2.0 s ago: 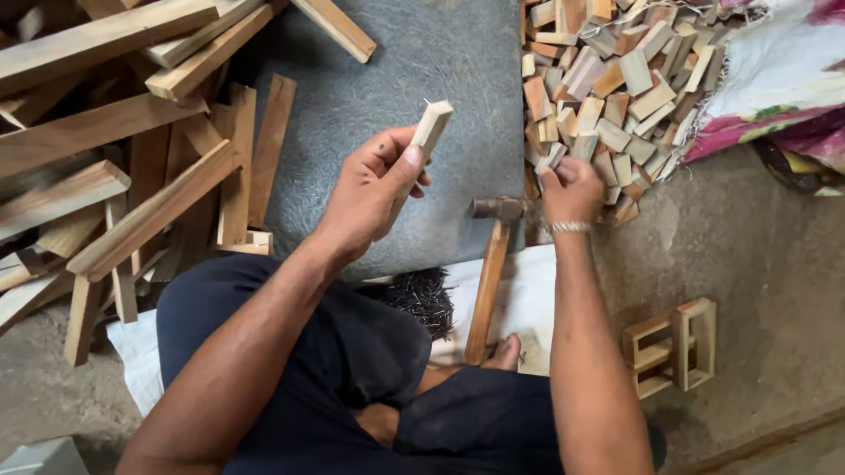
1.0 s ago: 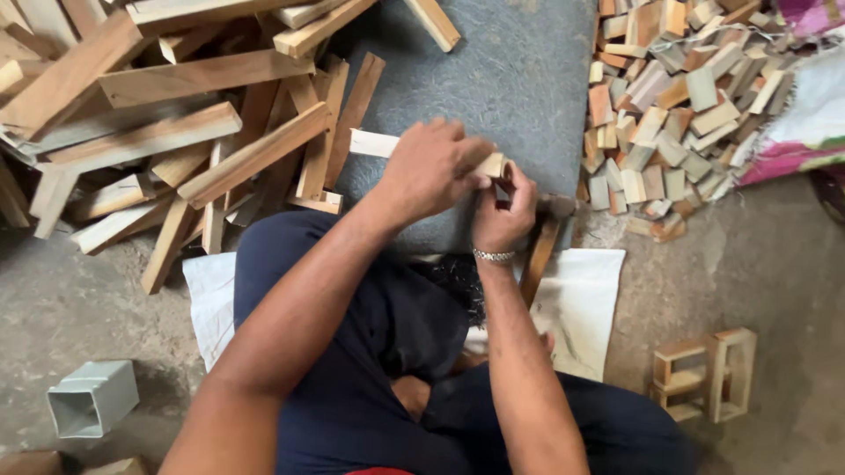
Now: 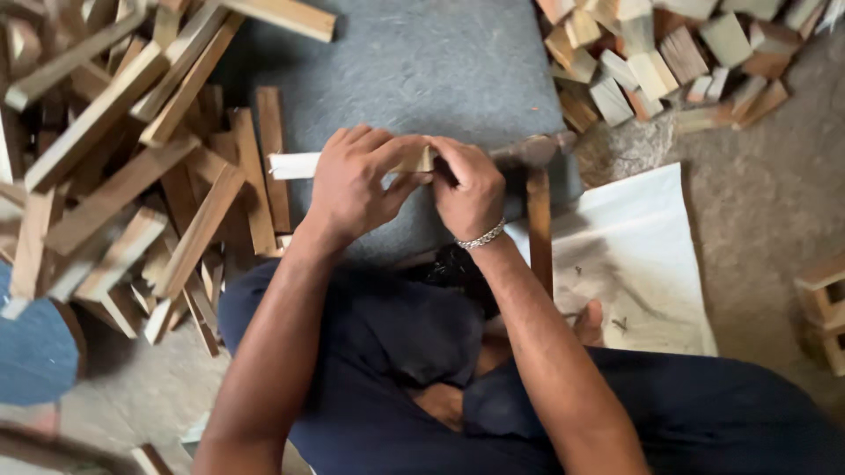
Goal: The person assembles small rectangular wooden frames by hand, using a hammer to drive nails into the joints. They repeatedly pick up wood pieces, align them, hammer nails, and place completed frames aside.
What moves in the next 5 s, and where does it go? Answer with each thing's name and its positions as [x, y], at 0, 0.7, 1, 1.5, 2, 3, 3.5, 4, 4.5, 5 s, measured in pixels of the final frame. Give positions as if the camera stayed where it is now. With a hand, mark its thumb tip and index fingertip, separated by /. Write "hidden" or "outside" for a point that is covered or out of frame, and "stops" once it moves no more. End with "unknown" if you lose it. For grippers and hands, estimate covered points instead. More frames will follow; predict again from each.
hammer with wooden handle: [539, 211] [539, 211] [539, 211] [538, 207] [588, 222] [531, 186] [555, 204] [547, 205] stops
long pale wooden slat: [350, 162] [355, 156] [356, 156] [349, 158] [371, 127] [367, 135] [356, 180] [420, 196] [387, 170] [375, 147]
short pale wooden block: hidden hidden hidden hidden hidden hidden [394, 151] [355, 134] hidden hidden
short pale wooden block: hidden hidden hidden hidden hidden hidden hidden hidden [659, 70] [642, 82]
left hand: [423, 177]/[420, 144] [421, 173]/[419, 142] [423, 171]/[420, 139] [428, 167]/[426, 134] [444, 138]/[433, 125] [441, 146]/[422, 134] [392, 194]/[361, 149] [381, 181]/[312, 140] [394, 193]/[382, 160] [386, 174]/[368, 139]
right hand: [437, 159]/[430, 133] [429, 158]/[429, 133] [428, 160]/[429, 132] [514, 236]/[550, 214] [521, 318]/[547, 271] [496, 256]/[516, 244] [525, 251]/[555, 232] [478, 221]/[478, 195] [645, 99]/[660, 62] [651, 122]/[661, 85]

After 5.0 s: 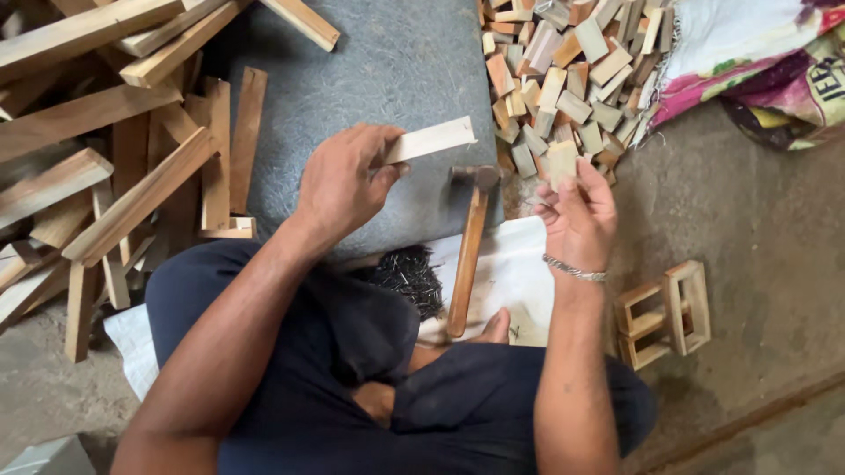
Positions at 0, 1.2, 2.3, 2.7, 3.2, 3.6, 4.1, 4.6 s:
hammer with wooden handle: [470, 240] [470, 240] [470, 240] [470, 240] [470, 240] [470, 240] [496, 235] [698, 390]
long pale wooden slat: [403, 148] [365, 172] [353, 167] [357, 165] [363, 165] [362, 163] [366, 153] [389, 150]
short pale wooden block: [562, 165] [434, 190] [409, 188] [403, 184] hidden hidden hidden hidden
left hand: [403, 172]/[400, 140] [375, 178]/[385, 164] [434, 189]/[440, 161] [434, 188]/[440, 161] [432, 188]/[441, 162] [434, 189]/[440, 159] [437, 180]/[435, 134] [434, 168]/[428, 84]
right hand: [565, 189]/[571, 170] [426, 185]/[441, 173] [427, 189]/[437, 155] [426, 190]/[436, 157] [429, 189]/[440, 156] [459, 203]/[476, 182] [474, 271]/[475, 259] [497, 290]/[521, 275]

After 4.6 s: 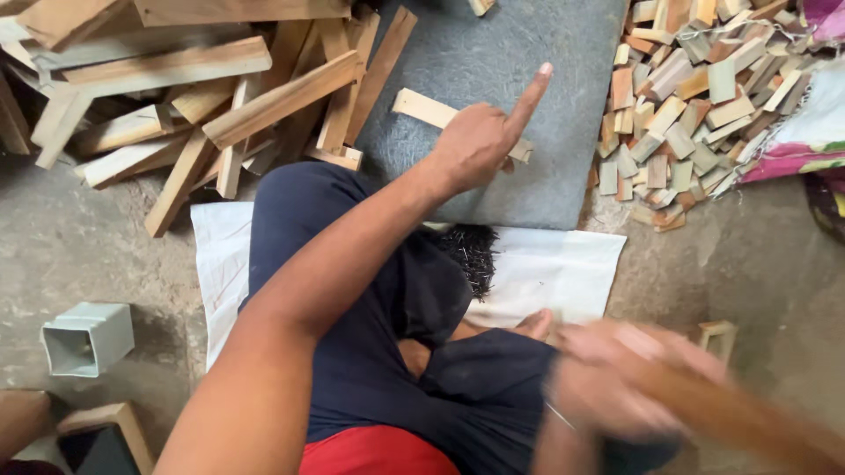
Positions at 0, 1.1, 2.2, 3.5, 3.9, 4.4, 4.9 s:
hammer with wooden handle: [739, 422] [558, 251] [540, 237] [519, 248] stops
long pale wooden slat: [462, 125] [527, 157] [487, 138] [497, 132] [500, 123] [524, 131] [524, 131]
short pale wooden block: hidden hidden [426, 147] [473, 78] [466, 94] hidden hidden
short pale wooden block: hidden [534, 139] [536, 173] [559, 153] [568, 138] stops
long brown wooden slat: [380, 75] [380, 75] [377, 43] [430, 48] [447, 53] [491, 75] [527, 132]
left hand: [509, 153]/[542, 66] [528, 165]/[532, 131] [380, 81]/[378, 48] outside/[447, 0] outside/[465, 5] [490, 65]/[503, 29] [516, 107]/[521, 59]
right hand: [552, 281]/[577, 274] [523, 266]/[529, 262] [501, 249]/[525, 249] [571, 122]/[570, 135] [558, 134]/[569, 125] [529, 180]/[558, 156] [564, 191]/[552, 162]

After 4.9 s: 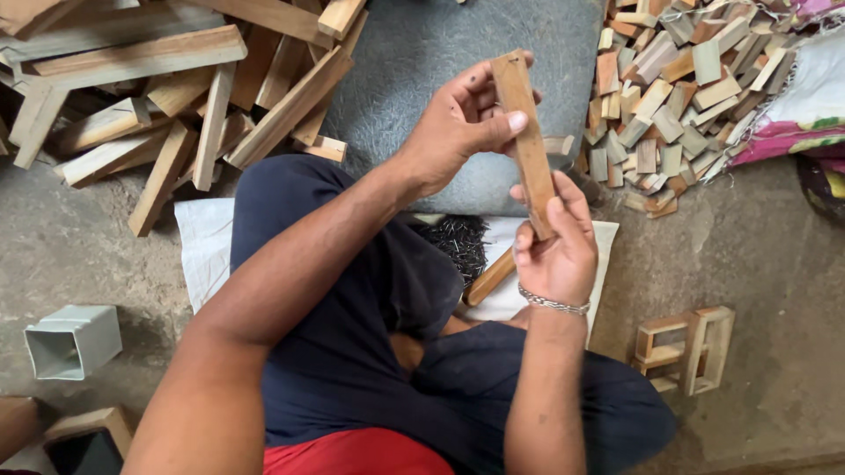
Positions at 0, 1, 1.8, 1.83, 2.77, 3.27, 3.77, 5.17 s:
hammer with wooden handle: [502, 268] [502, 268] [502, 268] [502, 268] [502, 268] [527, 248] [768, 313] [549, 256]
long pale wooden slat: [552, 146] [571, 163] [607, 193] [606, 194] [591, 189] [565, 156] [504, 137] [591, 171]
short pale wooden block: [566, 145] hidden hidden hidden hidden hidden hidden [579, 75]
long brown wooden slat: [528, 145] [510, 145] [500, 137] [500, 138] [492, 135] [505, 130] [514, 131] [500, 133]
left hand: [517, 120]/[521, 74] [475, 148]/[485, 125] [549, 190]/[567, 160] [548, 188]/[566, 160] [543, 184]/[559, 155] [540, 175]/[548, 152] [543, 171]/[600, 92] [585, 82]/[582, 48]
right hand: [564, 203]/[551, 174] [546, 181]/[577, 147] [536, 181]/[557, 155] [535, 181]/[557, 155] [530, 176]/[555, 152] [494, 257]/[509, 260] [650, 326]/[684, 335] [516, 273]/[520, 266]

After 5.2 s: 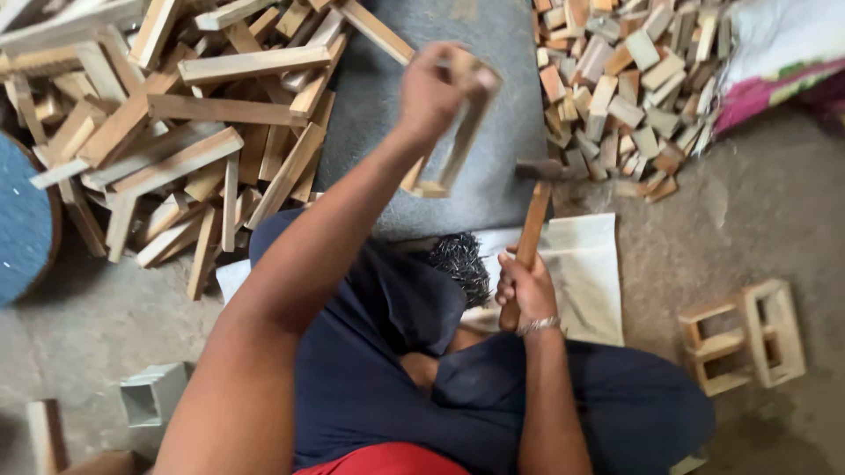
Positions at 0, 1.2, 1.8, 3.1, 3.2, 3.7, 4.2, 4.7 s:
hammer with wooden handle: [532, 231] [515, 230] [543, 220] [543, 220] [543, 220] [543, 220] [526, 222] [720, 295]
long pale wooden slat: [461, 139] [426, 133] [442, 177] hidden hidden hidden hidden hidden
short pale wooden block: [429, 190] [472, 108] hidden hidden hidden hidden hidden hidden
long brown wooden slat: [425, 139] [419, 88] [432, 156] [425, 166] [426, 163] [424, 164] [418, 153] [423, 159]
left hand: [480, 73]/[469, 49] [442, 93]/[443, 76] [458, 192]/[471, 160] [469, 188]/[476, 163] [470, 190]/[475, 167] [472, 186]/[469, 157] [475, 170]/[470, 141] [474, 176]/[475, 92]
right hand: [502, 254]/[509, 248] [480, 261]/[494, 264] [463, 187]/[483, 162] [460, 190]/[472, 161] [459, 191]/[470, 161] [465, 186]/[479, 154] [492, 248]/[492, 244] [589, 275]/[614, 266]

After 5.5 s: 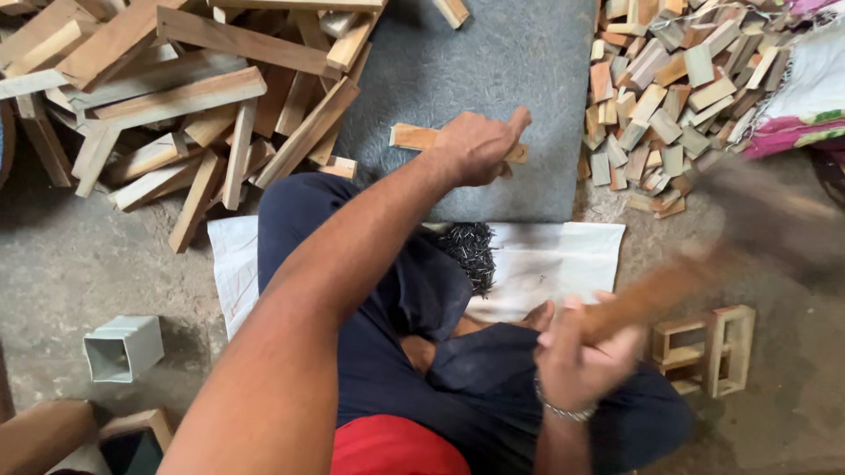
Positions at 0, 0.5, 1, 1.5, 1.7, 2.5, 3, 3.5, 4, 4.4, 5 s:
hammer with wooden handle: [673, 284] [536, 248] [534, 245] [533, 212] [523, 192] [502, 183] [504, 187] [503, 185] [515, 216] [564, 265] [556, 240]
long brown wooden slat: [458, 144] [450, 145] [466, 134] [448, 81] [448, 78] [448, 68] [444, 76] [452, 75] [462, 98] [469, 114] [478, 134]
left hand: [509, 172]/[518, 121] [491, 177]/[505, 132] [443, 131]/[445, 127] [481, 128]/[493, 124] [484, 123]/[494, 117] [484, 120]/[493, 118] [483, 122]/[492, 118] [487, 123]/[496, 121] [470, 128]/[476, 118] unknown
right hand: [570, 304]/[598, 297] [498, 275]/[506, 269] [493, 275]/[502, 268] [496, 246]/[504, 243] [488, 228]/[501, 220] [474, 223]/[490, 214] [474, 223]/[489, 216] [472, 224]/[489, 215] [537, 243]/[538, 247] [571, 279]/[566, 282] [535, 257]/[536, 252]

